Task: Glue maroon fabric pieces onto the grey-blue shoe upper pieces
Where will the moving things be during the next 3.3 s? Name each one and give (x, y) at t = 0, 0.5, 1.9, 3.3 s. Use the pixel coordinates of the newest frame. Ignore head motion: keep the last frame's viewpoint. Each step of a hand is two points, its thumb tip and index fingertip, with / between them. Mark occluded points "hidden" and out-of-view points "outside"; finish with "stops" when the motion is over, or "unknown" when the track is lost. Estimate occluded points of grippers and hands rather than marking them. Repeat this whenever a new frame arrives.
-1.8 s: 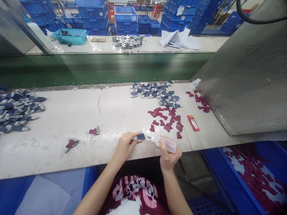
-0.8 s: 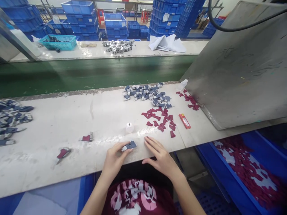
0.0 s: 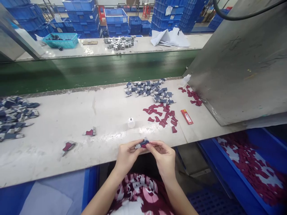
grey-blue shoe upper piece: (143, 143) (143, 144) (148, 149) (150, 150)
maroon fabric piece: (144, 146) (145, 147) hidden (150, 147)
left hand: (144, 148)/(144, 140) (149, 148)/(147, 142) (149, 153)/(150, 145) (149, 147)/(153, 147)
right hand: (146, 144)/(149, 144) (148, 145)/(148, 144) (151, 148)/(147, 142) (149, 150)/(146, 150)

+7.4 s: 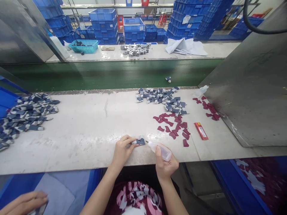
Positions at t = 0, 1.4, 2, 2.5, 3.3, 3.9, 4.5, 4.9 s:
translucent glue bottle: (161, 151) (154, 150) (160, 152) (165, 151) (156, 137) (159, 138) stops
grey-blue shoe upper piece: (139, 142) (139, 141) (140, 143) (139, 142) (138, 142) (138, 142) (139, 142) (148, 151)
grey-blue shoe upper piece: (168, 79) (168, 79) (168, 79) (168, 79) (128, 76) (137, 122) (134, 123) (134, 123)
maroon fabric piece: (173, 135) (173, 135) (173, 135) (173, 135) (173, 135) (174, 134) (169, 148) (148, 154)
left hand: (137, 142)/(140, 140) (139, 142)/(139, 141) (138, 143)/(139, 140) (138, 144)/(139, 141) (132, 83)/(131, 79) (131, 120)/(133, 117) (138, 145)/(140, 141) (148, 157)/(148, 149)
right hand: (157, 146)/(157, 146) (151, 147)/(151, 145) (157, 148)/(156, 149) (161, 148)/(162, 147) (151, 139)/(156, 129) (174, 134)/(172, 131) (170, 148)/(171, 148) (152, 155)/(152, 155)

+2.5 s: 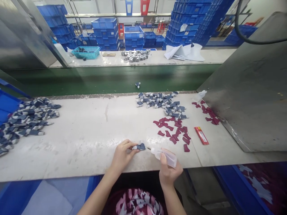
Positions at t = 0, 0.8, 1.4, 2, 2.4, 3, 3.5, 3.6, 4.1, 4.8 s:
translucent glue bottle: (166, 157) (157, 143) (159, 143) stops
grey-blue shoe upper piece: (140, 147) (139, 147) (139, 147) (140, 147) (148, 157) (150, 161) (154, 168) (154, 167) (155, 167) (154, 161)
grey-blue shoe upper piece: (138, 85) (128, 82) (136, 127) stops
maroon fabric piece: (173, 140) (173, 140) (174, 139) (170, 154) (149, 159) (153, 164) (157, 173) (157, 172) (158, 172) hidden
left hand: (138, 149)/(139, 146) (132, 88)/(131, 84) (131, 125)/(134, 122) (138, 150)/(140, 147) (149, 163)/(148, 155) (155, 168)/(151, 160) (159, 177)/(155, 162) (159, 176)/(155, 161) (158, 174)/(157, 162) (153, 168)/(155, 160)
right hand: (162, 153)/(162, 152) (151, 144)/(156, 134) (175, 139)/(172, 136) (171, 154)/(172, 153) (152, 161)/(153, 161) (158, 166)/(156, 163) (159, 170)/(156, 166) (160, 169)/(157, 166) (160, 168)/(159, 166) (156, 164)/(154, 158)

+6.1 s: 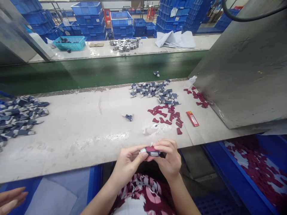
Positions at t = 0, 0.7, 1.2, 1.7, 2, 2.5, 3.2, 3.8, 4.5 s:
translucent glue bottle: (153, 129) (153, 129) (158, 134) (162, 137) (167, 142) (157, 144) (152, 141) (154, 142) (152, 143)
grey-blue shoe upper piece: (150, 152) (92, 140) hidden hidden hidden hidden hidden hidden hidden
grey-blue shoe upper piece: (156, 73) (156, 73) (147, 67) (142, 64) (144, 107) (134, 136) stops
maroon fabric piece: (151, 149) (92, 141) hidden hidden hidden hidden hidden hidden hidden
left hand: (151, 152)/(154, 148) (89, 140)/(89, 139) (137, 78)/(142, 74) (138, 74)/(136, 71) (137, 109)/(139, 109) (132, 138)/(133, 135) stops
right hand: (150, 149)/(152, 149) (147, 140)/(147, 137) (152, 138)/(149, 133) (153, 136)/(157, 130) (158, 139)/(162, 132) (150, 140)/(150, 137) (147, 139)/(146, 135) (150, 139)/(149, 137) (147, 141)/(147, 138)

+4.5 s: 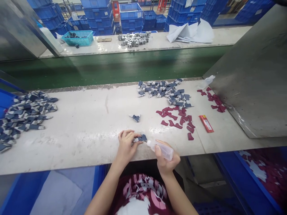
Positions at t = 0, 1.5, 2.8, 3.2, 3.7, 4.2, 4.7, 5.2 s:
translucent glue bottle: (162, 149) (165, 148) (152, 128) stops
grey-blue shoe upper piece: (141, 138) (141, 138) (141, 139) (145, 142) (153, 145) (156, 149) (158, 153) (159, 154)
maroon fabric piece: (165, 123) (165, 123) (161, 149) (167, 153) (154, 147) (158, 150) (159, 157) (158, 155)
left hand: (140, 140)/(141, 138) (140, 141)/(141, 138) (141, 142)/(141, 138) (148, 145)/(145, 140) (155, 151)/(152, 145) (159, 154)/(156, 148) (162, 160)/(159, 153) (165, 162)/(162, 149)
right hand: (156, 145)/(155, 142) (159, 144)/(160, 142) (162, 158)/(161, 150) (168, 156)/(166, 156) (158, 151)/(158, 147) (162, 153)/(163, 149) (164, 156)/(160, 150) (163, 155)/(160, 150)

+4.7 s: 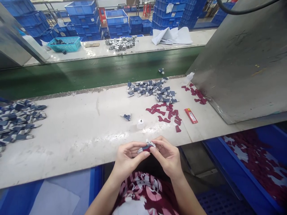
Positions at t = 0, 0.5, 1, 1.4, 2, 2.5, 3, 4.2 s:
translucent glue bottle: (140, 124) (140, 124) (140, 124) (140, 124) (140, 124) (142, 125) hidden (154, 137)
grey-blue shoe upper piece: (147, 146) (147, 147) (146, 146) (144, 142) (117, 135) (103, 120) stops
grey-blue shoe upper piece: (161, 71) (161, 71) (161, 71) (161, 71) (161, 71) (161, 71) (126, 68) (134, 133)
maroon fabric piece: (148, 150) (146, 148) (145, 146) (145, 144) (117, 136) (103, 120) stops
left hand: (149, 152)/(148, 146) (152, 152)/(150, 141) (149, 151)/(148, 141) (143, 145)/(143, 136) (112, 134)/(109, 126) (107, 101)/(108, 99) (125, 78)/(126, 76) (133, 135)/(134, 133)
right hand: (151, 148)/(148, 143) (151, 147)/(148, 143) (151, 148)/(146, 140) (147, 147)/(142, 137) (137, 145)/(134, 135) (136, 137)/(134, 127) unknown

